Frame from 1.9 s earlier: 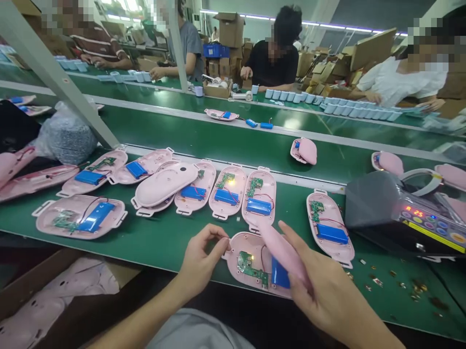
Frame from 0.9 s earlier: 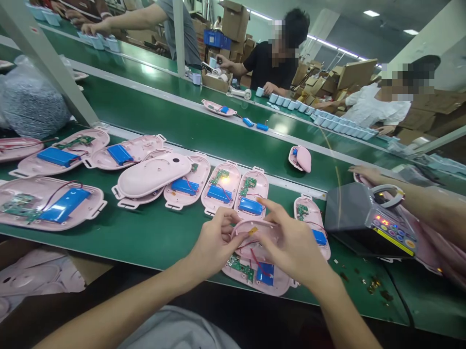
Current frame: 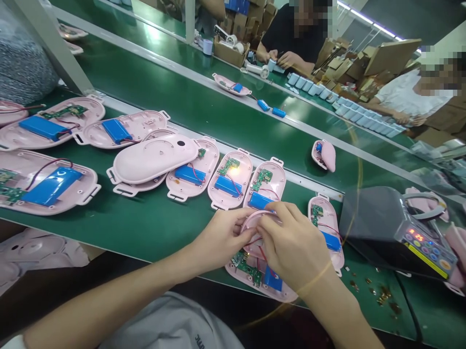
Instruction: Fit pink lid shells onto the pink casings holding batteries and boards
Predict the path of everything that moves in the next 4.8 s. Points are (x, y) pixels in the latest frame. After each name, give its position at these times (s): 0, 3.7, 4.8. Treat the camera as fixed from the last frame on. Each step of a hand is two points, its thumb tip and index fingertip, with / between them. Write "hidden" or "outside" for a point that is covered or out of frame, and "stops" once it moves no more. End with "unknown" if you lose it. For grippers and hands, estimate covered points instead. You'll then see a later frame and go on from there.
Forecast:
pink casing with battery and board: (325, 231) (279, 289) (290, 280)
left hand: (260, 230)/(268, 226) (263, 282)/(274, 269) (297, 262)/(301, 265)

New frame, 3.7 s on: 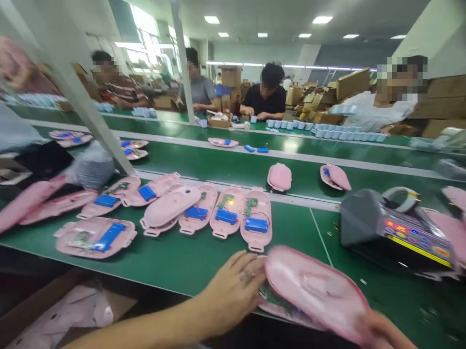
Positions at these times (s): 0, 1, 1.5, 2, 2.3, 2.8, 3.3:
pink lid shell: hidden (288, 277) (281, 260) (297, 266) (294, 262) (278, 258) (279, 261)
pink casing with battery and board: (280, 306) (290, 296) stops
left hand: (263, 298)/(271, 284) (277, 266)/(282, 269) (274, 253)/(266, 239) (278, 250)/(276, 250) (280, 253)/(283, 245) (273, 253)/(280, 251) (269, 256)/(275, 256)

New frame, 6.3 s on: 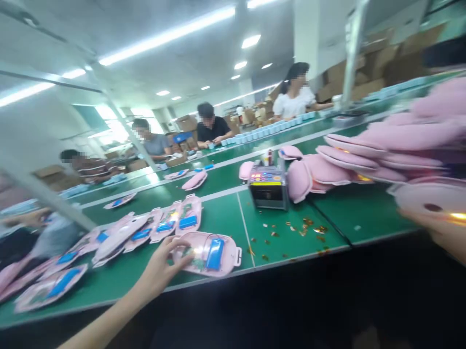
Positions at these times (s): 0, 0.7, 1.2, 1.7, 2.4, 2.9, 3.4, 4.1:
pink lid shell: hidden hidden outside (184, 231) (182, 229) (180, 226) (191, 228) (181, 230)
pink casing with battery and board: (205, 254) (205, 254) (199, 252) (188, 254) stops
left hand: (192, 252)/(191, 247) (191, 242)/(193, 246) (184, 240)/(187, 242) (169, 240)/(171, 242) (176, 232)/(181, 229) (176, 225)/(184, 225) (181, 225)/(188, 228) (179, 233)/(181, 233)

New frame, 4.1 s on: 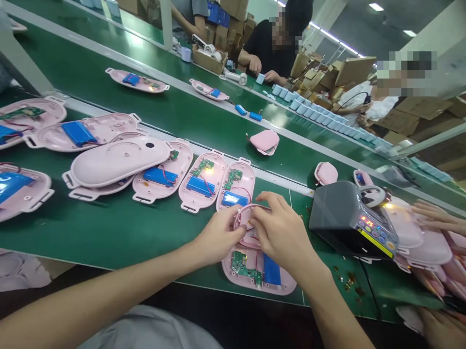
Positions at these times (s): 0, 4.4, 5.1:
pink lid shell: hidden outside (297, 279)
pink casing with battery and board: hidden (272, 275) (261, 278)
left hand: (247, 226)/(248, 226) (253, 285)/(252, 280) (249, 254)/(246, 259)
right hand: (258, 218)/(257, 224) (402, 324)/(344, 279) (308, 254)/(297, 235)

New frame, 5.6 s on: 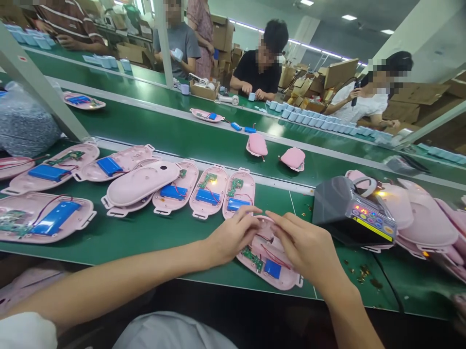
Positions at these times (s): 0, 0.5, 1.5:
pink lid shell: (271, 238) (263, 230) (269, 231)
left hand: (254, 231)/(261, 225) (249, 230)/(259, 218) (258, 219)/(253, 216)
right hand: (276, 225)/(266, 214) (262, 219)/(263, 220) (381, 242)/(354, 244)

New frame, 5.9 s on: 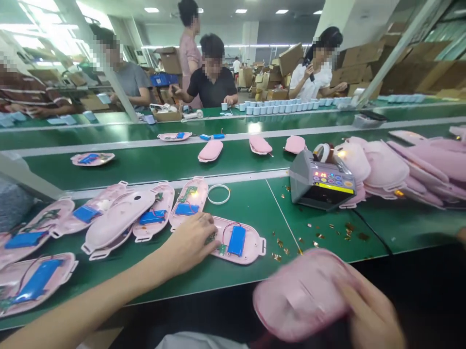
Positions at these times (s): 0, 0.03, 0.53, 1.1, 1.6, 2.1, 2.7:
pink lid shell: (286, 274) (286, 274) (232, 214) (229, 217) (224, 217) (221, 216) (218, 215)
pink casing with battery and board: (233, 241) (231, 241) (222, 249) stops
left hand: (217, 240)/(214, 241) (218, 239)/(214, 243) (201, 235)/(204, 232) (203, 234)/(206, 234) (199, 232)/(202, 232) (192, 241)/(196, 242) (193, 226)/(180, 217)

